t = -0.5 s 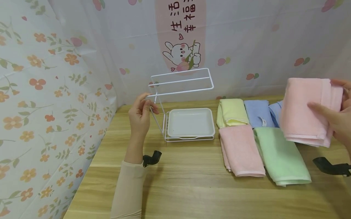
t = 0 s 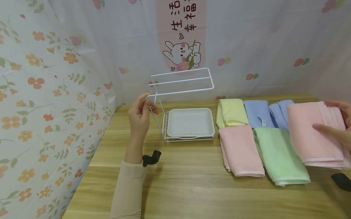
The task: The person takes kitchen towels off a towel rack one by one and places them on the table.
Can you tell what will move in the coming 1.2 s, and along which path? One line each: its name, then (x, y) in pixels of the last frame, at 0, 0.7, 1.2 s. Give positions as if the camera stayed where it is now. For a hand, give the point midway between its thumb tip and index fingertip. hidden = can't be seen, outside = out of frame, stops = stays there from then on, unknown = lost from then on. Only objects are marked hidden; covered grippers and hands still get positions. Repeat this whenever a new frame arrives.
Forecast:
folded pink towel: (318, 134) (322, 156) (324, 159)
right hand: (324, 111) (319, 133) (319, 139)

